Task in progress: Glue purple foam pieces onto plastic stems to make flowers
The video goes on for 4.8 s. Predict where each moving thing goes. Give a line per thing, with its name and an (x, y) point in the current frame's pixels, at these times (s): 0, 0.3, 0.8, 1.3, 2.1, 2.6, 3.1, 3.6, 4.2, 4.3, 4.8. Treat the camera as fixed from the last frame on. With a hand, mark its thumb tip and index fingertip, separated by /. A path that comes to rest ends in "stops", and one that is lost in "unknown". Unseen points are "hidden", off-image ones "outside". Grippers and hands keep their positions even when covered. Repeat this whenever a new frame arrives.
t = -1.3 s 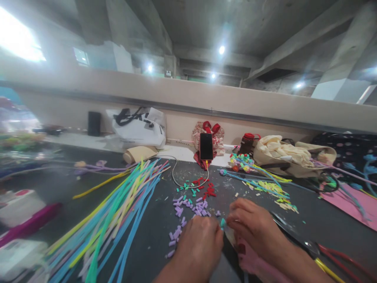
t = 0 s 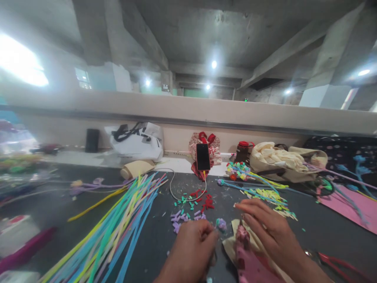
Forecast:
purple and green flower on blue stem: (221, 226) (223, 229) (218, 223) (213, 217) (192, 198) (174, 186) (164, 179) (168, 181) (170, 183) (171, 183) (178, 184)
left hand: (217, 233)/(220, 249) (222, 235)/(221, 253) (227, 248)/(222, 263) (215, 229)/(214, 245) (197, 214)/(202, 219) (172, 199)/(175, 206) (164, 189)/(169, 194) (170, 191)/(173, 196) (172, 191)/(175, 198) (173, 192)/(176, 198) (180, 194)/(182, 201)
right hand: (248, 218)/(237, 211) (243, 236)/(230, 217) (240, 258)/(224, 234) (245, 223)/(239, 205) (239, 232)/(233, 222) (218, 212)/(213, 217) (190, 200)/(191, 197) (194, 202)/(195, 200) (193, 215)/(188, 218) (194, 212)/(190, 216) (197, 209)/(192, 210)

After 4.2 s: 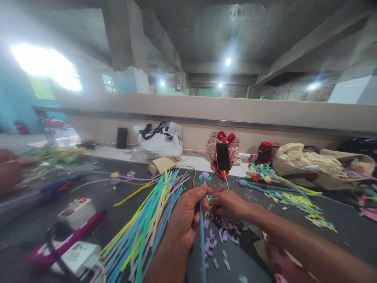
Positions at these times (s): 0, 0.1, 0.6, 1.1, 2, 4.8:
purple and green flower on blue stem: (204, 179) (205, 180) (211, 182) (230, 197) (242, 210) (257, 218)
small green foam piece: hidden hidden (216, 200) (239, 212) (248, 228) (268, 234)
left hand: (207, 188)/(210, 194) (208, 188)/(210, 194) (214, 191)/(216, 198) (239, 208)/(235, 222) (250, 225)/(249, 234) (269, 231)/(265, 250)
right hand: (219, 212)/(214, 214) (219, 210)/(215, 213) (225, 206)/(220, 208) (243, 214)/(246, 220) (251, 227)/(252, 235) unknown

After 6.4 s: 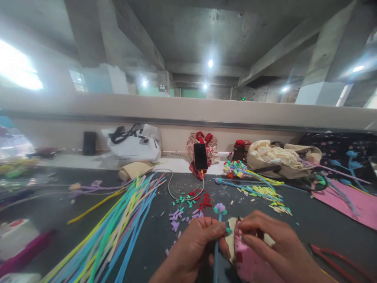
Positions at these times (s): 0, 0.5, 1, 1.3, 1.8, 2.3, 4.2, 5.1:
purple and green flower on blue stem: (220, 211) (217, 208) (229, 225) (233, 231) (231, 232) (230, 235) (240, 232) (241, 232)
small green foam piece: (229, 231) (225, 225) (232, 213) (232, 226) hidden hidden hidden hidden
left hand: (228, 224)/(227, 247) (223, 220)/(224, 237) (230, 232)/(230, 252) (228, 243)/(233, 263) (229, 246)/(232, 265) (227, 245)/(229, 264) (238, 242)/(227, 264) (239, 241)/(228, 260)
right hand: (246, 239)/(242, 241) (231, 228)/(230, 235) (237, 210)/(240, 218) (236, 221)/(238, 229) (235, 224)/(236, 234) (234, 230)/(236, 239) (254, 271)/(227, 210) (237, 247)/(229, 232)

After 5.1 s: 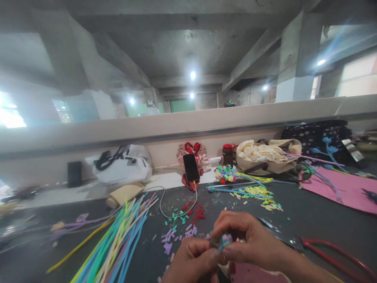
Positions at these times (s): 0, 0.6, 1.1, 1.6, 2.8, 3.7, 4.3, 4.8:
purple and green flower on blue stem: (224, 243) (197, 216) (197, 216) (170, 207) (153, 206) (187, 220) (188, 226) (184, 221)
left hand: (222, 253)/(217, 276) (197, 226)/(201, 238) (196, 226)/(201, 238) (171, 219)/(171, 222) (151, 213)/(156, 218) (189, 231)/(190, 243) (190, 236)/(188, 257) (189, 231)/(189, 245)
right hand: (219, 260)/(212, 246) (221, 220)/(215, 219) (223, 236)/(219, 241) (221, 226)/(215, 228) (172, 218)/(172, 214) (197, 234)/(197, 240) (195, 242)/(196, 247) (193, 237)/(194, 242)

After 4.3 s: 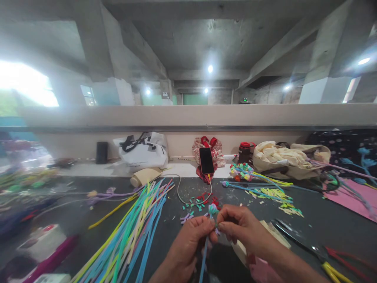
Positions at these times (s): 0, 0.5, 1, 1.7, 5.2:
purple and green flower on blue stem: (213, 211) (208, 207) (207, 207) (214, 211) (223, 210)
pink hot glue gun: (261, 270) (261, 270) (261, 270) (261, 270) (261, 260)
small green foam piece: (216, 224) (214, 221) (214, 222) (224, 226) (229, 224)
left hand: (216, 220)/(213, 239) (214, 216)/(211, 229) (212, 215)/(209, 226) (220, 222)/(217, 234) (229, 219)/(223, 228)
right hand: (219, 227)/(220, 231) (217, 222)/(217, 227) (218, 220)/(219, 228) (267, 253)/(265, 255) (270, 265)/(261, 252)

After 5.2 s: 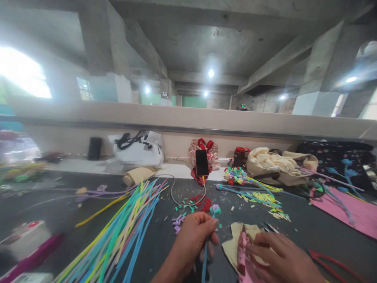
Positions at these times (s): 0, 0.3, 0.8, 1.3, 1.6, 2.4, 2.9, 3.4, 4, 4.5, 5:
purple and green flower on blue stem: (215, 211) (219, 214) (223, 222) (224, 232) (224, 233) (223, 232) (217, 211) (206, 201) (206, 223) (206, 223) (211, 216)
small green foam piece: (220, 226) (223, 228) (237, 219) (228, 233) (227, 234) hidden hidden hidden hidden hidden hidden
left hand: (219, 220)/(214, 229) (224, 223)/(220, 238) (220, 233)/(220, 246) (223, 244)/(223, 257) (221, 245)/(223, 259) (222, 244)/(224, 255) (222, 222)/(217, 230) (210, 212)/(215, 213) (219, 242)/(212, 201) (222, 239)/(217, 216) (221, 237)/(214, 205)
right hand: (256, 265)/(248, 254) (229, 234)/(226, 236) (242, 220)/(242, 227) (232, 227)/(232, 235) (230, 229)/(231, 237) (230, 231)/(230, 240) (249, 220)/(241, 208) (216, 233)/(211, 242) (217, 240)/(210, 241) (216, 242)/(210, 241) (220, 237)/(216, 241)

